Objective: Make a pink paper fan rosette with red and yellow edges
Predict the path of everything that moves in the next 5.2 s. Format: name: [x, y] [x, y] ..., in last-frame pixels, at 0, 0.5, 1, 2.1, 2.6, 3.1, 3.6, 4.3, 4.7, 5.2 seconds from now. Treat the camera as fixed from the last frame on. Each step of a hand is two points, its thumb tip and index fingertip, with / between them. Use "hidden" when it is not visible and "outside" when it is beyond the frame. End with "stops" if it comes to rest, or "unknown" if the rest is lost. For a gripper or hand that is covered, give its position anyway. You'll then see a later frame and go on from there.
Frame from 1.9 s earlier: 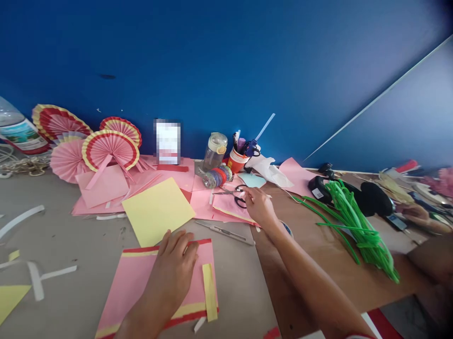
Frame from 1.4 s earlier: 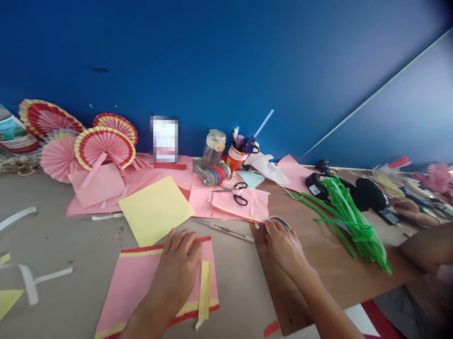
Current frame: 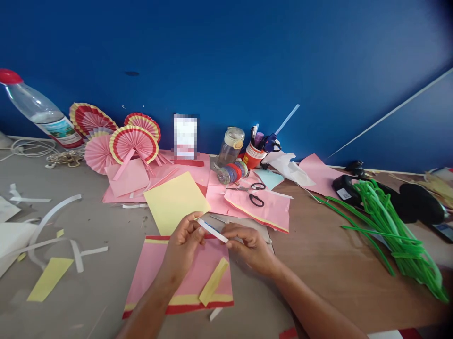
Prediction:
left hand: [206, 226]/[202, 216] [211, 242]/[217, 225] [201, 228]/[207, 224] [206, 241]/[215, 225] [200, 231]/[205, 227] [202, 225]/[204, 229] [212, 229]/[213, 230] [208, 227]/[203, 238] [198, 223]/[202, 229] [198, 223]/[202, 214]

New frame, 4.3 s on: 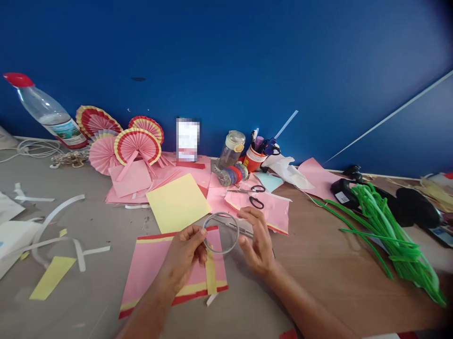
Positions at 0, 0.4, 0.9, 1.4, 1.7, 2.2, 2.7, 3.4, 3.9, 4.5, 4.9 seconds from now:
white double-sided tape roll: [221, 234] [221, 232] [216, 230] [223, 230] [226, 233] [215, 228] [224, 226] [215, 231] [222, 227] [218, 232] [231, 221]
left hand: [210, 227]/[204, 239] [201, 223]/[203, 230] [201, 223]/[203, 215] [217, 244]/[209, 217] [222, 251]/[218, 222] [212, 235]/[218, 229] [222, 247]/[226, 247] [214, 235]/[220, 229] [220, 240]/[225, 244] [210, 237]/[220, 233] [219, 250]/[217, 219]
right hand: [242, 238]/[238, 216] [227, 248]/[222, 253] [228, 245]/[223, 254] [228, 254]/[216, 243] [226, 248]/[219, 242] [225, 241]/[219, 246] [230, 240]/[221, 228] [220, 249]/[219, 258] [228, 240]/[212, 238] [233, 244]/[225, 243] [229, 238]/[224, 241]

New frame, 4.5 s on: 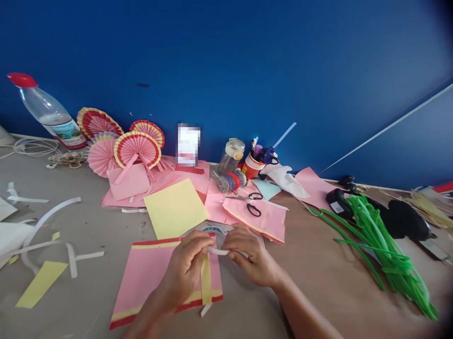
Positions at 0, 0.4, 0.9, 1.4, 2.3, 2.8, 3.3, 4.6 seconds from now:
white double-sided tape roll: [216, 240] [229, 229] [229, 227] [230, 226] [222, 236] [228, 233] [234, 221] [231, 217]
short yellow paper strip: [206, 280] [206, 280] [203, 256] [179, 280] [177, 243] stops
small piece of white tape: hidden hidden hidden hidden hidden [224, 248] [217, 237] [210, 240]
left hand: [207, 246]/[217, 242] [216, 259]/[215, 226] [214, 253]/[218, 240] [216, 263]/[218, 234] [208, 246]/[213, 249] [205, 247]/[210, 251] [201, 234]/[211, 240] [218, 289]/[218, 268]
right hand: [231, 253]/[222, 252] [226, 247]/[221, 249] [227, 242]/[222, 244] [228, 240]/[222, 245] [230, 252]/[223, 253] [242, 243]/[240, 248] [239, 226]/[238, 212] [217, 238]/[218, 245]

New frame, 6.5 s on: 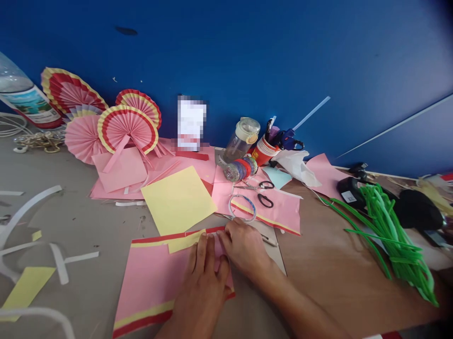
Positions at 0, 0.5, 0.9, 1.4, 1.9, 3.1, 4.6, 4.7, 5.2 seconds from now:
pink sheet with red and yellow edges: [175, 278] [175, 278] [178, 283] [172, 271] [188, 261] [182, 264] stops
short yellow paper strip: [187, 241] [187, 241] [187, 241] [170, 233] [194, 239] [166, 268] stops
left hand: [229, 283]/[223, 255] [228, 279]/[222, 260] [224, 267]/[220, 257] [209, 247]/[218, 248] [207, 250]/[218, 238] [220, 250]/[225, 252] [218, 248]/[219, 256] [217, 249]/[219, 257] [217, 254]/[220, 260]
right hand: [225, 229]/[228, 237] [238, 226]/[241, 236] [226, 229]/[223, 235] [228, 237]/[225, 228] [243, 234]/[233, 214] [233, 248]/[225, 251] [229, 249]/[219, 258] [229, 249]/[222, 260] [230, 250]/[226, 260]

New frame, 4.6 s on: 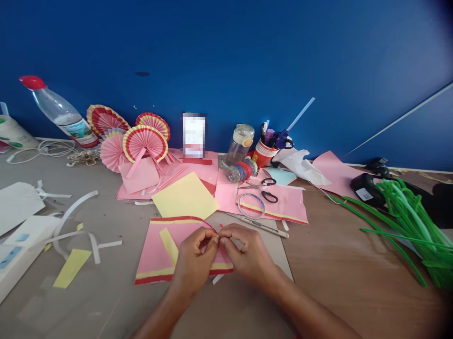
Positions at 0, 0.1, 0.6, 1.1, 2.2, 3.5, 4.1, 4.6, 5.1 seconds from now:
right hand: [226, 238]/[217, 245] [227, 238]/[220, 247] [228, 240]/[224, 248] [226, 236]/[221, 246] [229, 243]/[224, 250] [226, 241]/[219, 251] [224, 238]/[218, 251] [224, 239]/[221, 253] [225, 243]/[219, 255]

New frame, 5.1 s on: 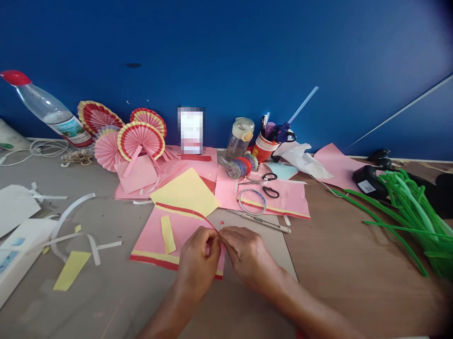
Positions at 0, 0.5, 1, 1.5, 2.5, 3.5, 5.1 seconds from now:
pink sheet with red and yellow edges: [180, 241] [182, 241] [182, 242] [182, 242] [182, 245] [180, 246] [179, 252]

